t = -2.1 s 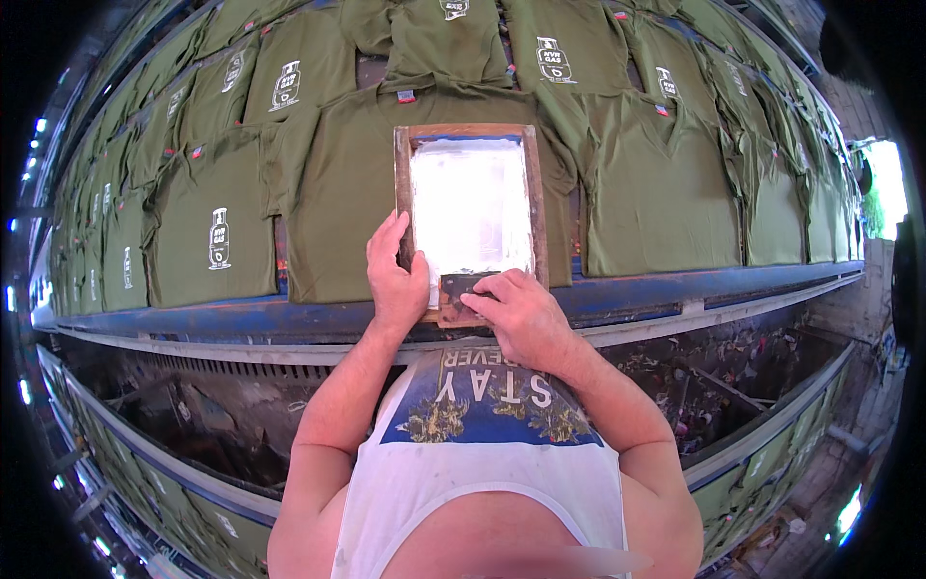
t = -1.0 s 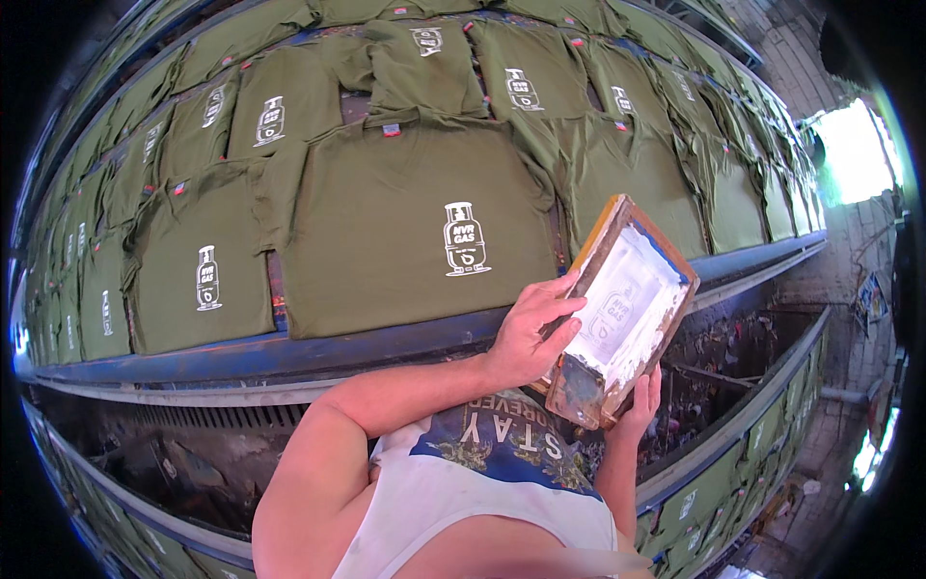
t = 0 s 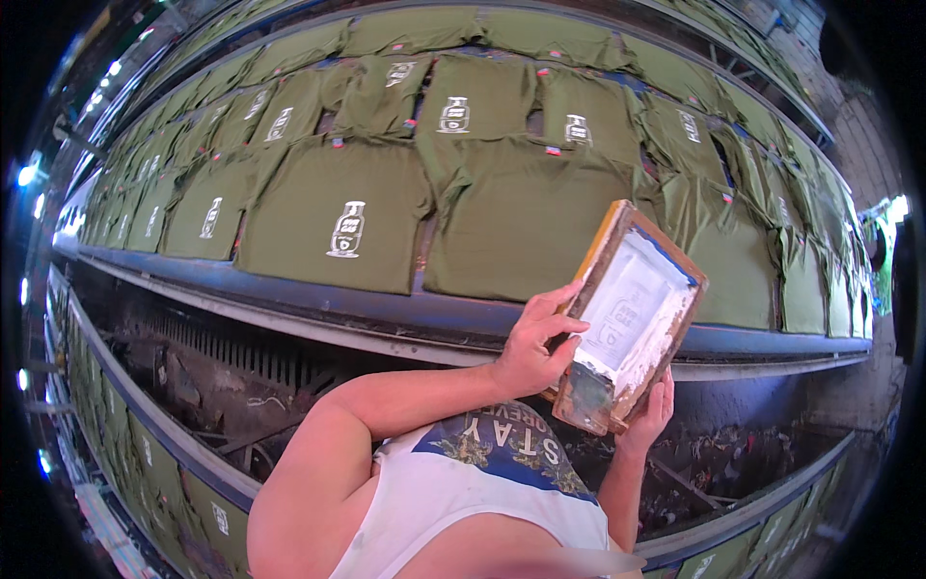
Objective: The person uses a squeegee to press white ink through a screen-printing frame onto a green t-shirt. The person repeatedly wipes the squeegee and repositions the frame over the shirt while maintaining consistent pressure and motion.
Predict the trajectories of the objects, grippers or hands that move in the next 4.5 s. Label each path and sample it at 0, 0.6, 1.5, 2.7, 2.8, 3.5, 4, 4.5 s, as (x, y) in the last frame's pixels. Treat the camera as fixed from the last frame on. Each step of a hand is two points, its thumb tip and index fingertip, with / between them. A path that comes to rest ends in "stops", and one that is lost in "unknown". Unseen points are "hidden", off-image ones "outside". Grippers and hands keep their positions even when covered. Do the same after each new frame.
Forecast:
wooden screen-printing frame: (629, 313) (658, 314) (583, 248) (585, 247) (585, 249) (586, 249) (586, 249) (597, 237)
small wooden squeegee: (586, 398) (613, 388) (576, 319) (586, 301) (588, 312) (587, 229) (590, 223) (581, 308)
left hand: (572, 341)/(582, 328) (596, 325)/(614, 301) (534, 277)/(540, 266) (522, 279)/(536, 243) (523, 281)/(536, 244) (526, 285)/(537, 247) (526, 284)/(536, 247) (544, 248)/(553, 216)
right hand: (660, 385)/(660, 360) (683, 379)/(689, 361) (622, 292)/(631, 268) (608, 320)/(593, 296) (607, 329)/(594, 304) (607, 246)/(590, 225) (609, 235)/(593, 219) (591, 331)/(582, 306)

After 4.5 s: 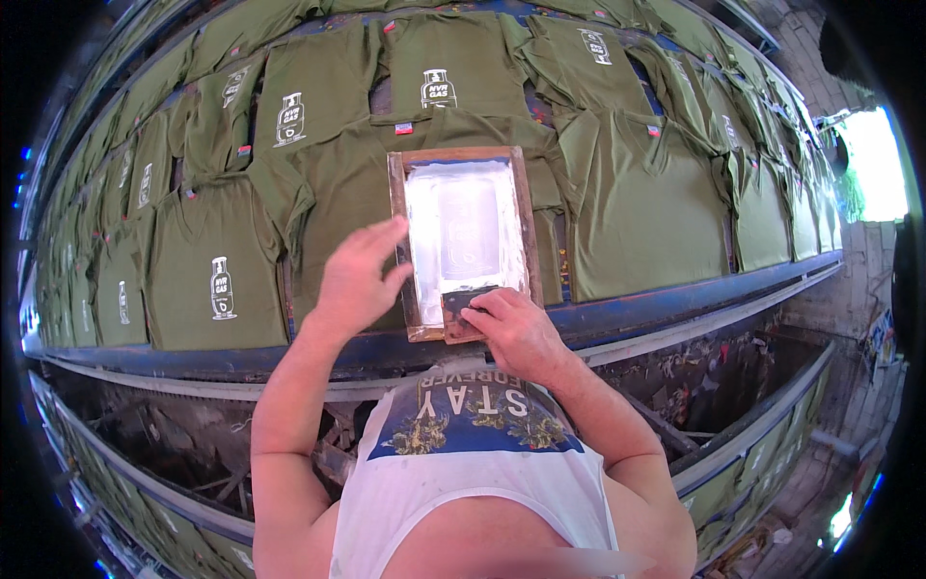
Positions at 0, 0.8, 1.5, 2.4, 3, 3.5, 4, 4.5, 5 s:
small wooden squeegee: (470, 314) (471, 316) (471, 315) (474, 308) (462, 189) (468, 310) (455, 200) (473, 293) (462, 198)
left hand: (404, 265)/(402, 226) (334, 546)/outside (323, 236)/(273, 171) (408, 258)/(396, 231) (410, 260)/(395, 235) (408, 254)/(395, 230) (399, 246)/(389, 228) (400, 248)/(392, 230) (409, 252)/(397, 234)
right hand: (488, 337)/(469, 314) (497, 337)/(485, 315) (499, 341)/(477, 312) (496, 328)/(472, 302) (491, 199)/(465, 184) (495, 320)/(470, 304) (481, 208)/(456, 197) (499, 286)/(476, 279) (496, 202)/(467, 191)

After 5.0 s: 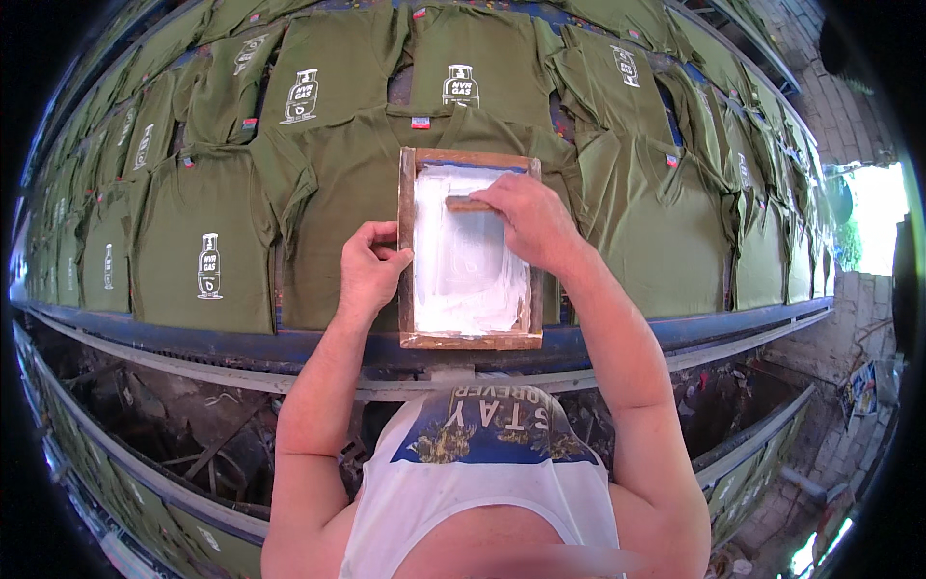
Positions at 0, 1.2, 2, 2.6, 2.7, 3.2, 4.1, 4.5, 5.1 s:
wooden screen-printing frame: (470, 248) (475, 245) (682, 274) (662, 250) (661, 251) (662, 255) (672, 256) stops
small wooden squeegee: (473, 204) (478, 340) (680, 338) (668, 313) (668, 315) (671, 317) (688, 317) (681, 266) (690, 234)
left hand: (409, 252)/(399, 231) (418, 286)/(420, 261) (658, 297)/(666, 280) (639, 276)/(643, 265) (638, 277)/(643, 267) (635, 280)/(638, 271) (641, 265)/(646, 241) (639, 264)/(645, 243) (639, 282)/(647, 245)
right hand: (507, 212)/(479, 197) (537, 302)/(547, 261) (713, 315)/(713, 297) (697, 291)/(700, 272) (698, 291)/(701, 271) (703, 297)/(708, 278) (694, 331)/(689, 313) (692, 282)/(685, 263) (703, 247)/(694, 230)

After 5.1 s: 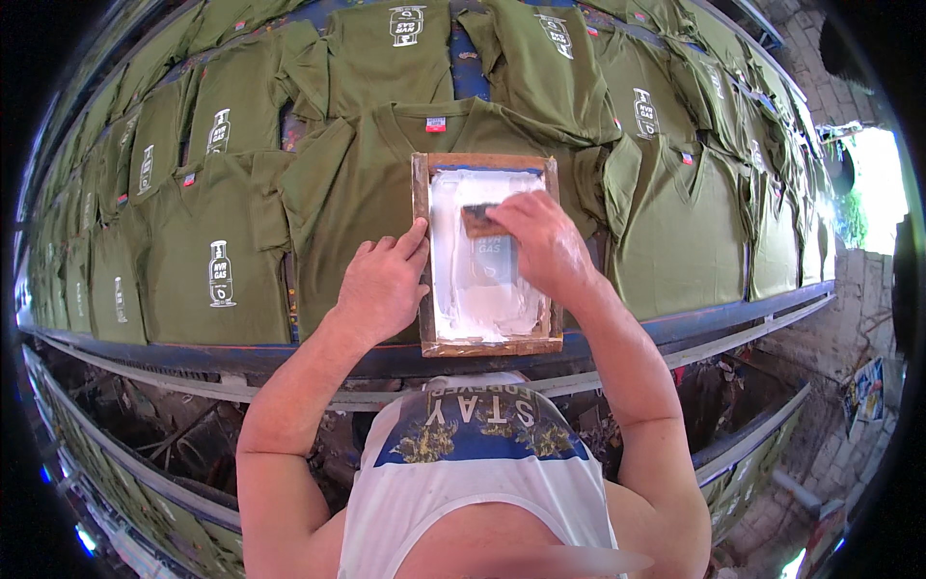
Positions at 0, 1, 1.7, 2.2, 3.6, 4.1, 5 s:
small wooden squeegee: (489, 220) (487, 255) (495, 328) (487, 241) (485, 295) (491, 190) (486, 336)
left hand: (415, 293)/(421, 244) (417, 284)/(422, 238) (422, 272)/(423, 238) (409, 273)/(414, 237) (420, 280)/(410, 256) (419, 281)/(409, 255) (427, 284)/(419, 251)
right hand: (521, 236)/(493, 214) (516, 263)/(492, 250) (524, 344)/(504, 321) (508, 256)/(492, 236) (519, 306)/(489, 290) (521, 201)/(498, 188) (509, 361)/(488, 336)

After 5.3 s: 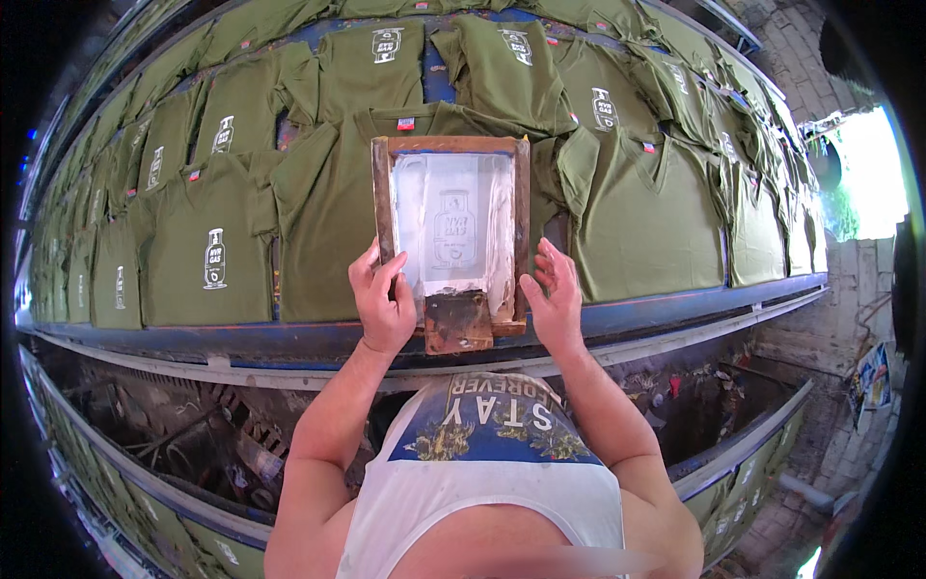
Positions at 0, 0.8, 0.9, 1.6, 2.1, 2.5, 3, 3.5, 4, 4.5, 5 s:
wooden screen-printing frame: (453, 233) (652, 243) (682, 252) (669, 237) (665, 239) (664, 240) (673, 241) stops
small wooden squeegee: (459, 321) (650, 318) (676, 321) (672, 299) (674, 302) (674, 303) (685, 299) (693, 224) (682, 197) (684, 223) (700, 262)
left hand: (398, 277)/(402, 255) (615, 273)/(619, 252) (649, 278)/(657, 257) (637, 265)/(640, 255) (635, 268)/(638, 260) (637, 269)/(639, 261) (646, 258)/(642, 221) (640, 262)/(643, 220) (640, 263)/(641, 224) (637, 258)/(637, 225) (642, 244)/(641, 233)
right hand: (517, 282)/(533, 243) (682, 290)/(687, 263) (704, 295)/(707, 273) (699, 274)/(699, 253) (702, 272)/(699, 256) (700, 274)/(698, 258) (698, 314)/(697, 295) (709, 238)/(701, 222) (698, 206)/(688, 193) (700, 235)/(689, 223) (704, 278)/(708, 256)

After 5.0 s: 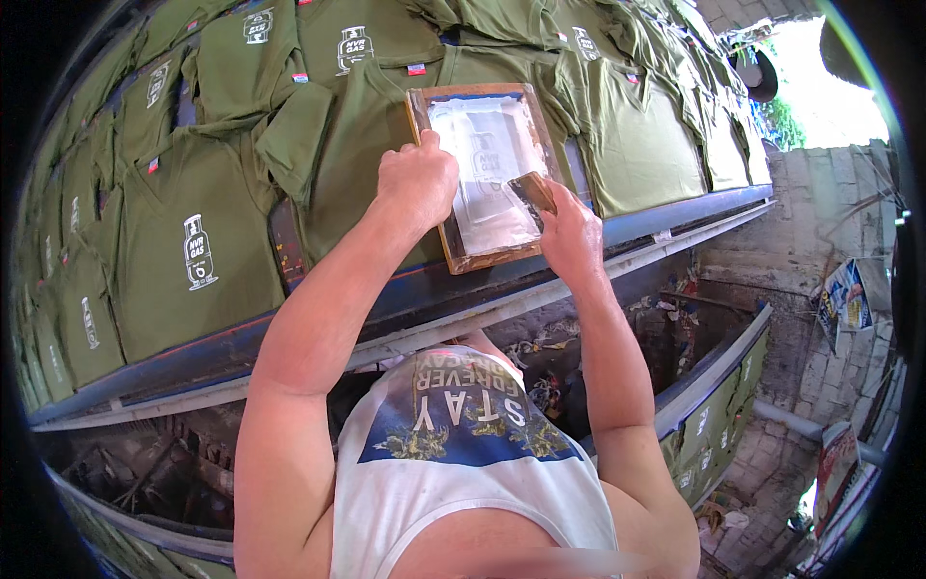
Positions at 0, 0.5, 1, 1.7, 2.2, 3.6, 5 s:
small wooden squeegee: (534, 194) (486, 203) (471, 210) (482, 166) (498, 214) (483, 138) (480, 110)
left hand: (431, 192)/(430, 179) (432, 203)/(422, 163) (414, 206)/(410, 161) (422, 204)/(414, 169) (427, 206)/(417, 169) (424, 215)/(422, 167) (409, 153)/(424, 106)
right hand: (545, 215)/(544, 183) (507, 205)/(481, 179) (487, 207)/(451, 202) (517, 179)/(486, 163) (530, 219)/(506, 205) (517, 147)/(491, 131) (502, 115)/(480, 103)

